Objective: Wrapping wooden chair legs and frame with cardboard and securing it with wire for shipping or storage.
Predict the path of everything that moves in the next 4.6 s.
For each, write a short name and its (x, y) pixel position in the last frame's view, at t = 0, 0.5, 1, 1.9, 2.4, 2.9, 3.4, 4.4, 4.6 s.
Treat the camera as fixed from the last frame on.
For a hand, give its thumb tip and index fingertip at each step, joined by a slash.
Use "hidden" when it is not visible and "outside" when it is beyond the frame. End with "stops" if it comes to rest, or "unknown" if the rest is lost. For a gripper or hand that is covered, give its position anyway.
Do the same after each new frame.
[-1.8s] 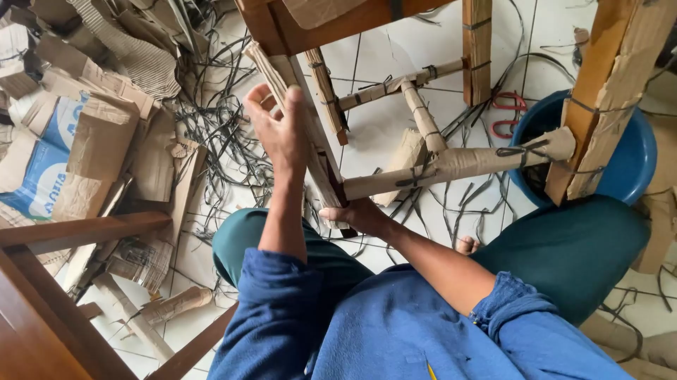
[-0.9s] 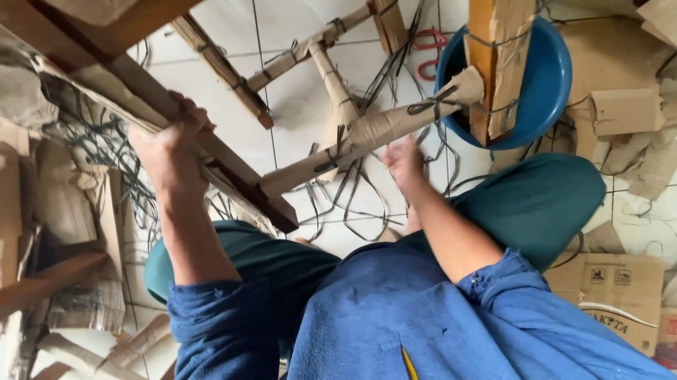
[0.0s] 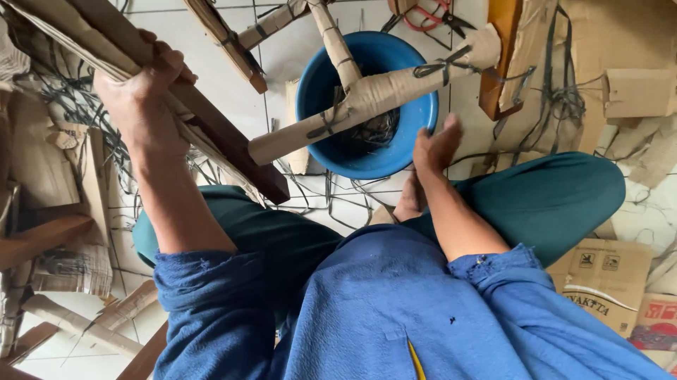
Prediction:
wooden chair partly wrapped in cardboard: (368, 97) (284, 87) (236, 131) (147, 215) (109, 223) (132, 236) stops
folded corrugated cardboard strip: (132, 82) (146, 93) (160, 116) (120, 119) (142, 117) (173, 109) (158, 116) (127, 129) (124, 131)
black tie strip: hidden hidden (358, 151) (185, 1) (137, 59) (130, 64) (39, 89) (150, 61) (149, 45)
left hand: (172, 64)/(154, 44) (172, 64)/(159, 50) (169, 72)/(150, 57) (108, 76)/(130, 75) (22, 69)/(105, 45) (94, 53)/(111, 32) (48, 87)/(19, 61) (158, 76)/(146, 58) (148, 78)/(152, 70)
right hand: (424, 130)/(446, 117) (376, 145)/(382, 137) (372, 158)/(375, 164) (223, 11)/(211, 15) (151, 59)/(118, 63) (159, 73)/(121, 71) (171, 68)/(145, 73) (138, 80)/(158, 86) (138, 69)/(159, 79)

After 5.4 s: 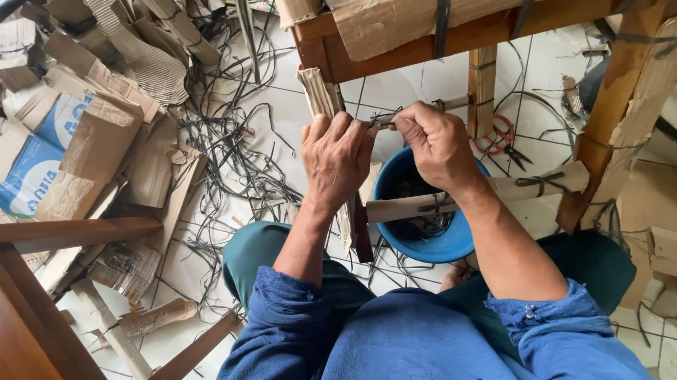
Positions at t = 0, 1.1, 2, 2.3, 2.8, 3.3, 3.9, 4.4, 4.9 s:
black tie strip: (383, 123) (386, 122) (375, 122) (373, 116) (371, 122) (365, 121) (372, 123) (362, 124) (366, 128)
left hand: (377, 125)/(367, 132) (370, 123)/(373, 116) (369, 118)/(368, 119) (356, 120)/(360, 115) (363, 124)/(366, 121) (366, 130)/(365, 130) (359, 129)/(359, 124) (364, 140)/(361, 134) (359, 135)/(363, 138)
right hand: (395, 118)/(395, 131) (410, 113)/(402, 139) (387, 128)/(386, 137) (409, 120)/(402, 129) (404, 119)/(399, 124) (362, 137)/(363, 144) (397, 129)/(396, 136) (358, 142)/(358, 147) (360, 137)/(365, 143)

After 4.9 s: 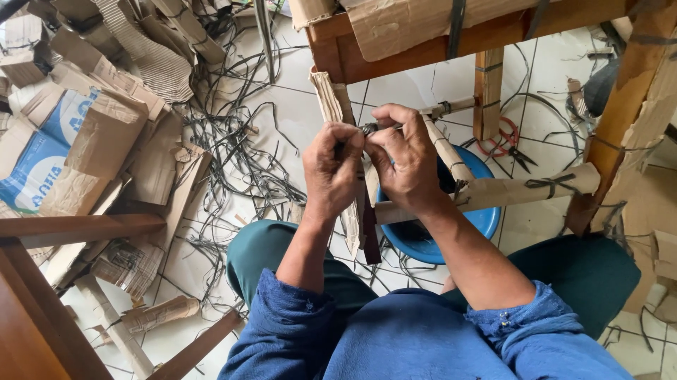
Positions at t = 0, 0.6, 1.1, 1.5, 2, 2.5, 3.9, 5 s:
left hand: (361, 136)/(364, 139) (355, 129)/(360, 135) (365, 132)/(365, 135) (360, 133)/(362, 134) (357, 131)/(360, 132) (357, 129)/(361, 129) (351, 133)/(337, 121) (353, 136)/(340, 124)
right hand: (362, 138)/(367, 144) (363, 142)/(362, 134) (369, 128)/(365, 136) (368, 127)/(363, 133) (370, 127)/(364, 130) (372, 131)/(371, 140) (371, 136)/(361, 130) (365, 134)/(366, 130)

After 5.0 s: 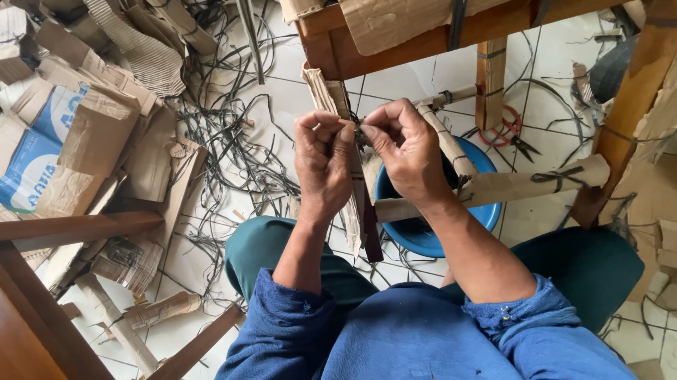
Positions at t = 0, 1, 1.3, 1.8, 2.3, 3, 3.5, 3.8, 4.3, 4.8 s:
black tie strip: (359, 131) (358, 126) (360, 124) (365, 120) (363, 121) (372, 120) (374, 118) (380, 113) (374, 122) (386, 115)
left hand: (349, 129)/(335, 118) (352, 128)/(334, 122) (351, 126)/(342, 122) (364, 127)/(365, 125) (361, 125)/(364, 125) (367, 129)/(370, 125) (364, 125)/(366, 125) (361, 125)/(364, 126) (364, 128)/(368, 128) (363, 133)/(364, 131)
right hand: (362, 127)/(362, 122) (363, 126)/(362, 129) (370, 121)/(368, 128) (374, 118)/(370, 126) (372, 116)/(370, 123) (381, 111)/(377, 120) (390, 106)/(385, 115) (406, 101)/(395, 93) (368, 129)/(368, 103) (428, 86)/(426, 78)

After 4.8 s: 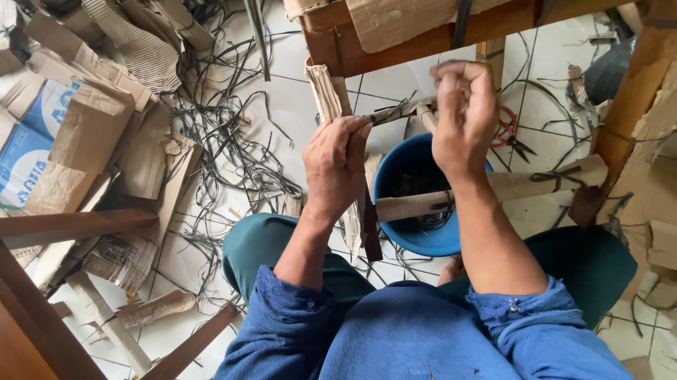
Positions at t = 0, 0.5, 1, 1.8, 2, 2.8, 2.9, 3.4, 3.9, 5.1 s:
black tie strip: (391, 110) (379, 114) (369, 105) (413, 119) (423, 116) (406, 116) (403, 119) (409, 122) (416, 125) (417, 124)
left hand: (368, 127)/(369, 125) (364, 130)/(367, 127) (345, 120)/(345, 118) (404, 126)/(404, 128) (409, 128)/(407, 130) (407, 133)/(406, 142) (402, 128)/(403, 145) (404, 130)/(406, 139) (408, 136)/(407, 134) (409, 144)/(413, 137)
right hand: (435, 81)/(433, 74) (388, 120)/(398, 124) (404, 110)/(404, 85) (456, 114)/(446, 124) (471, 113)/(461, 118) (399, 136)/(404, 146) (402, 134)/(405, 143) (403, 140)/(404, 142) (410, 128)/(407, 134) (420, 125)/(418, 124)

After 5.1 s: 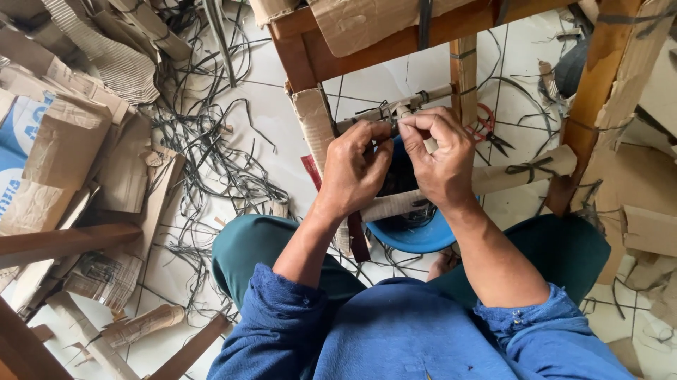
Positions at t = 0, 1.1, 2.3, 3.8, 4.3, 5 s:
folded corrugated cardboard strip: (325, 163) (325, 163) (325, 163) (331, 151) (346, 156) (337, 159)
black tie strip: (397, 121) (415, 124) (418, 133) (345, 93) (349, 120) (354, 124)
left hand: (390, 141)/(394, 134) (404, 137)/(412, 126) (400, 146)/(403, 128) (345, 126)/(327, 106) (313, 121)/(338, 111) (351, 136)/(317, 94)
right hand: (400, 122)/(398, 122) (418, 122)/(420, 122) (464, 119)/(454, 136) (363, 121)/(364, 125) (353, 125)/(349, 128) (360, 135)/(359, 144)

